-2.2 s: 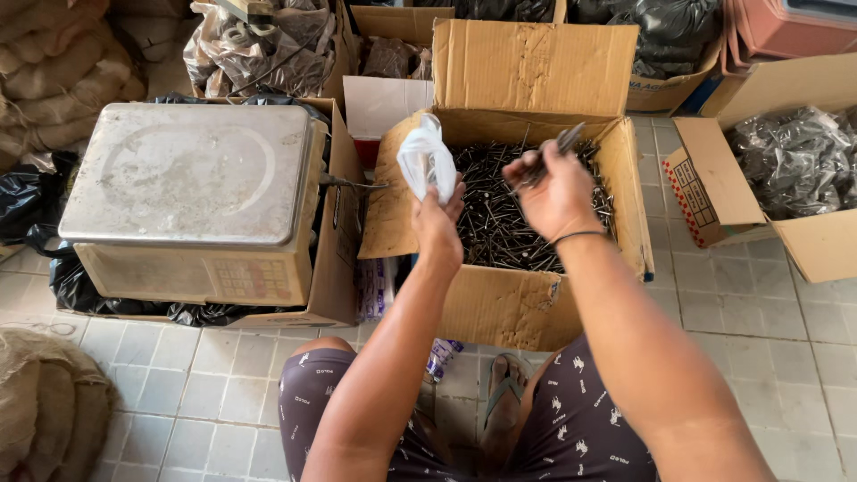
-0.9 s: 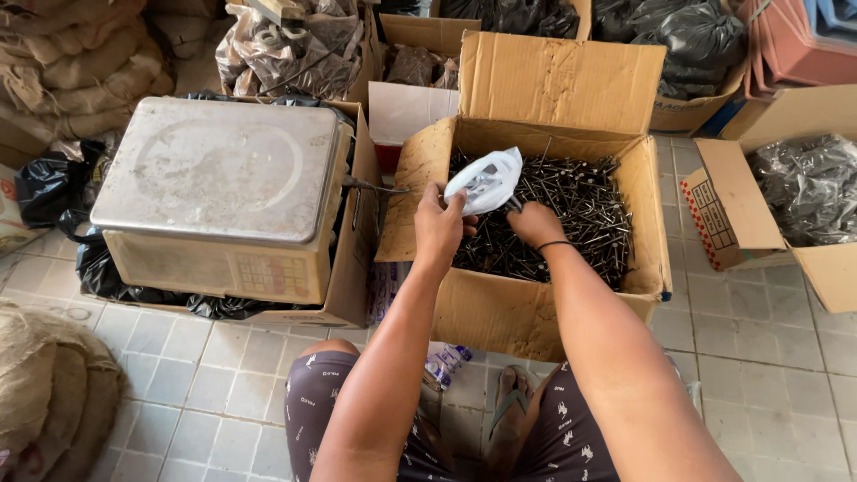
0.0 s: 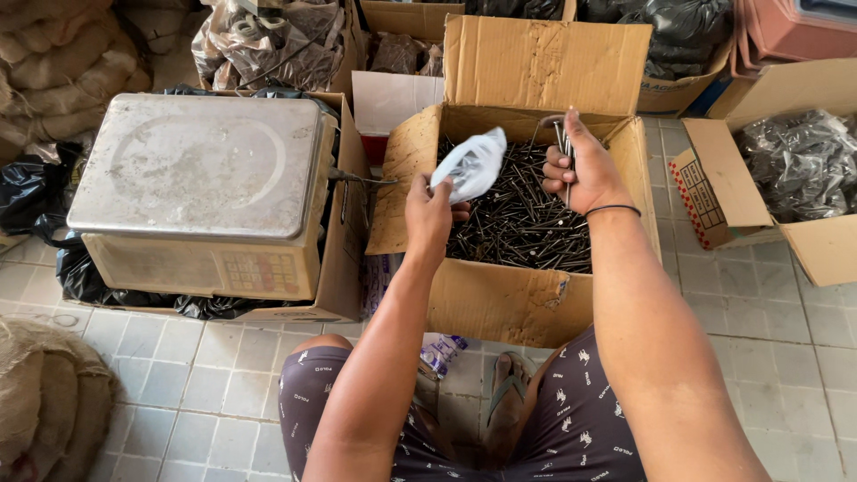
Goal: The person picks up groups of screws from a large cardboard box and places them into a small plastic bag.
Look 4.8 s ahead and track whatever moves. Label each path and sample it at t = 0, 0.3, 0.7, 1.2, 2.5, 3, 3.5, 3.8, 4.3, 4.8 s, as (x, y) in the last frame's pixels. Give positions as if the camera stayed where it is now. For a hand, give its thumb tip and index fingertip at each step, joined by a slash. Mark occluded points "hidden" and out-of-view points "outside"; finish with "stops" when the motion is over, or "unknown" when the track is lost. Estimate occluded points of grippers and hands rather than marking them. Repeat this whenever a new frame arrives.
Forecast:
small translucent plastic bag: (470, 165) (445, 160) (437, 155) (460, 158) (474, 170) (473, 177) (443, 155) (460, 139) (488, 170) (472, 162)
bunch of dark screws: (565, 153) (525, 168) (490, 174) (532, 221) (526, 169) (522, 169) (531, 170) (479, 224) (476, 228) (506, 212)
left hand: (445, 180)/(444, 177) (439, 185)/(423, 198) (433, 181)/(427, 181) (444, 181)/(442, 179) (453, 182)/(449, 184) (450, 188)/(449, 189) (436, 180)/(433, 174) (443, 165)/(442, 160) (466, 182)/(466, 186) (441, 174)/(434, 170)
right hand: (563, 112)/(550, 121) (546, 133)/(523, 155) (482, 169)/(476, 177) (531, 235)/(533, 217) (519, 174)/(532, 188) (517, 175)/(526, 187) (517, 163)/(519, 164) (471, 247)/(476, 241) (462, 251)/(469, 249) (503, 232)/(512, 233)

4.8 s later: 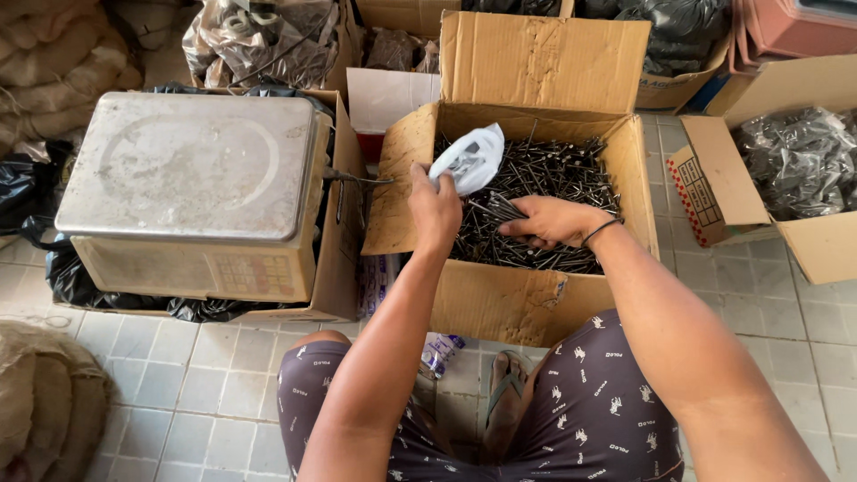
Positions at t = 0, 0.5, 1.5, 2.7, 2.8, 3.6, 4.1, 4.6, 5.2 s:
small translucent plastic bag: (469, 159) (485, 162) (506, 156) (491, 199) (486, 206) (491, 201) (489, 192) stops
bunch of dark screws: (503, 210) (478, 221) (522, 192) (494, 211) (490, 210) hidden hidden hidden hidden
left hand: (437, 171)/(430, 167) (458, 179)/(459, 181) (501, 197)/(486, 189) (481, 201)/(474, 207) (475, 208)/(467, 210) (472, 203)/(452, 197) (471, 197)/(456, 192) (460, 196)/(453, 184) (460, 199)/(458, 184)
right hand: (501, 230)/(510, 231) (462, 240)/(474, 238) (503, 165)/(503, 163) (483, 201)/(488, 183) (490, 209)/(490, 193) (516, 182)/(524, 177) (512, 170)/(524, 167) (497, 168)/(500, 150) (515, 179)/(514, 180)

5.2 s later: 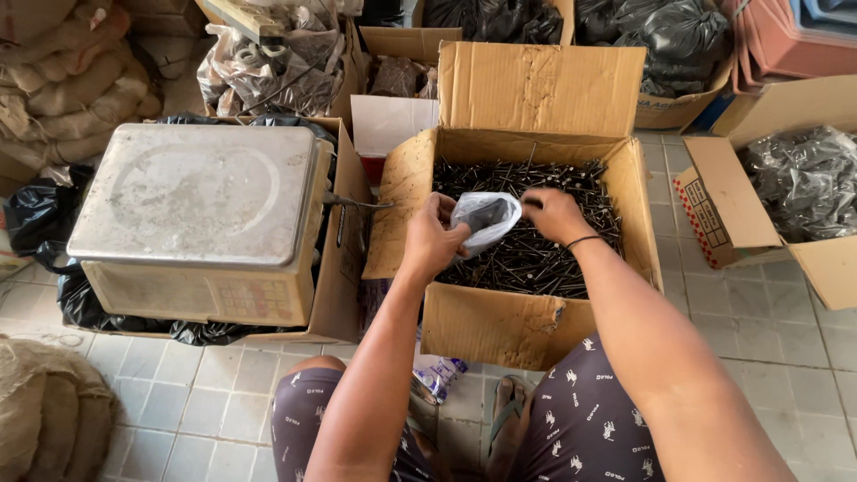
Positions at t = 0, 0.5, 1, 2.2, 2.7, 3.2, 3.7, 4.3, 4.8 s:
bunch of dark screws: hidden hidden hidden (545, 184) (566, 177) (555, 170) (470, 234) (472, 213) (480, 224)
left hand: (462, 227)/(460, 212) (463, 227)/(460, 215) (464, 230)/(462, 217) (463, 229)/(461, 218) (461, 227)/(460, 217) (477, 224)/(448, 208) (462, 176)/(496, 178) (497, 200)/(474, 191) (469, 192)/(453, 207)
right hand: (519, 206)/(518, 207) (527, 212)/(539, 218) (529, 208)/(532, 202) (538, 194)/(551, 197) (559, 175)/(561, 179) (544, 165)/(537, 166) (449, 249)/(456, 247) (477, 226)/(486, 235) (457, 241)/(465, 247)

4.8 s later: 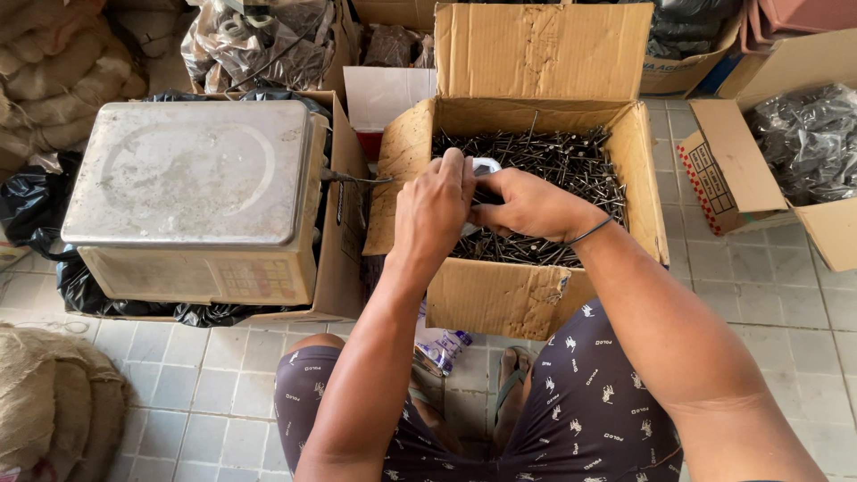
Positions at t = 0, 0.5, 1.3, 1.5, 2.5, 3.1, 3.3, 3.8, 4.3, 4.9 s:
small translucent plastic bag: (481, 185) (481, 185) (467, 195) (471, 199) (463, 201) (469, 209) (475, 203) (481, 198) (475, 189) (473, 195)
bunch of dark screws: (486, 195) (491, 192) (510, 132) (487, 142) hidden hidden hidden hidden hidden hidden
left hand: (474, 162)/(458, 179) (476, 183)/(466, 182) (449, 175)/(426, 171) (451, 191)/(434, 190) (451, 198)/(446, 182) (460, 216)/(456, 196) (457, 208)/(454, 195) (462, 203)/(463, 191) (449, 199)/(446, 187) (446, 198)/(444, 186)
right hand: (463, 214)/(471, 220) (459, 213)/(471, 211) (495, 138)/(492, 138) (468, 149)/(463, 146) (478, 183)/(484, 193) (492, 192)/(499, 196) (503, 181)/(515, 191) (493, 180)/(487, 188) (524, 126)/(523, 127) (534, 200)/(527, 182)

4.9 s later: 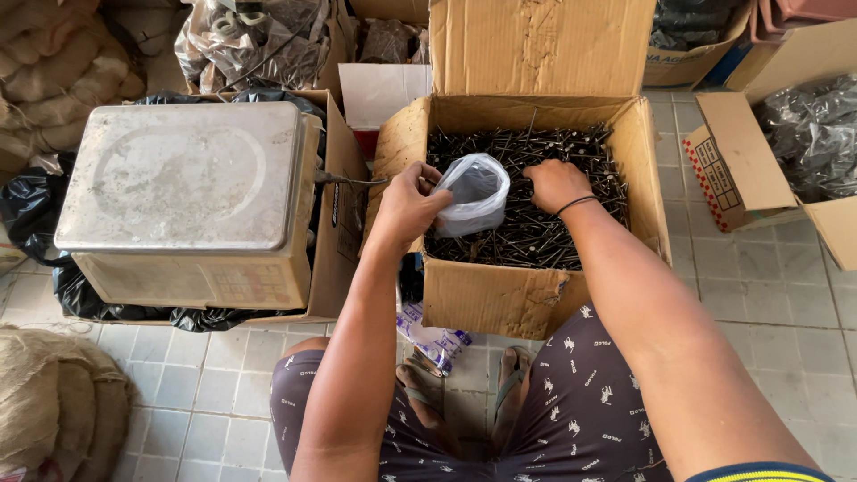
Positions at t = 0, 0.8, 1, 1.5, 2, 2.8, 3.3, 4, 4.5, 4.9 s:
bunch of dark screws: hidden (567, 166) (553, 182) (518, 170) (512, 174) (508, 174) (513, 173) (528, 177) (491, 152) (481, 139)
left hand: (444, 198)/(442, 185) (425, 143)/(418, 141) (545, 199)/(529, 141) (513, 186)/(510, 201) (507, 184)/(513, 200) (505, 185)/(510, 201) (509, 184)/(518, 199) (519, 147)/(544, 176) (493, 134)/(513, 156) (491, 130)/(490, 132)
right hand: (536, 197)/(529, 178) (579, 163)/(577, 153) (562, 183)/(569, 170) (554, 126)/(540, 122) (537, 210)/(534, 188) (549, 201)/(543, 200) (575, 163)/(578, 158) (568, 149)/(558, 167) (539, 206)/(540, 223) (531, 156)/(525, 169)

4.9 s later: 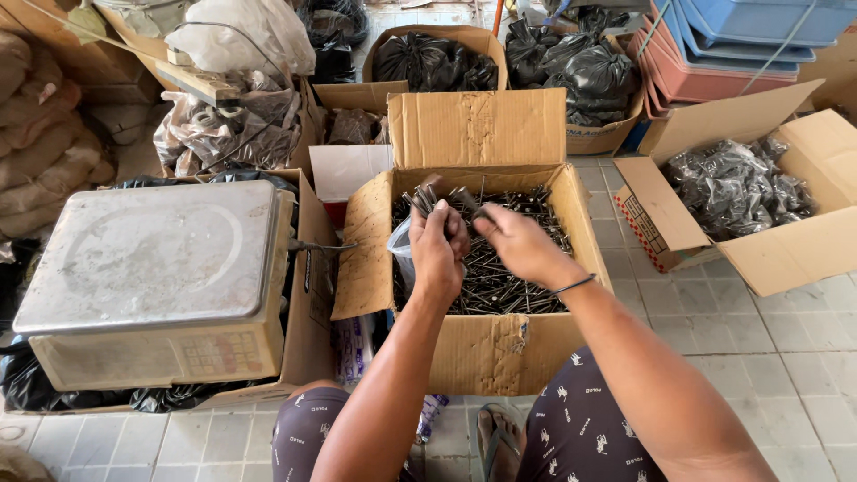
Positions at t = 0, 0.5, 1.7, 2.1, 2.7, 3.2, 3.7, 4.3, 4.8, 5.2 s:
bunch of dark screws: (433, 206) (433, 213) (440, 230) (416, 234) (421, 221) (419, 224) (442, 236) (422, 204) (426, 203) (413, 223)
left hand: (441, 198)/(439, 200) (449, 196)/(448, 199) (415, 187)/(439, 202) (385, 190)/(387, 182) (399, 187)/(424, 185) (424, 202)/(414, 211) (431, 219)/(421, 223) (432, 205)/(412, 204) (371, 188)/(357, 187) (404, 233)/(399, 238)
right hand: (477, 218)/(473, 230) (456, 239)/(446, 207) (461, 199)/(448, 226) (423, 213)/(412, 230) (416, 237)/(429, 226) (421, 237)/(431, 227) (427, 249)/(436, 244) (419, 218)/(429, 225) (408, 214)/(418, 218) (409, 239)/(417, 225)

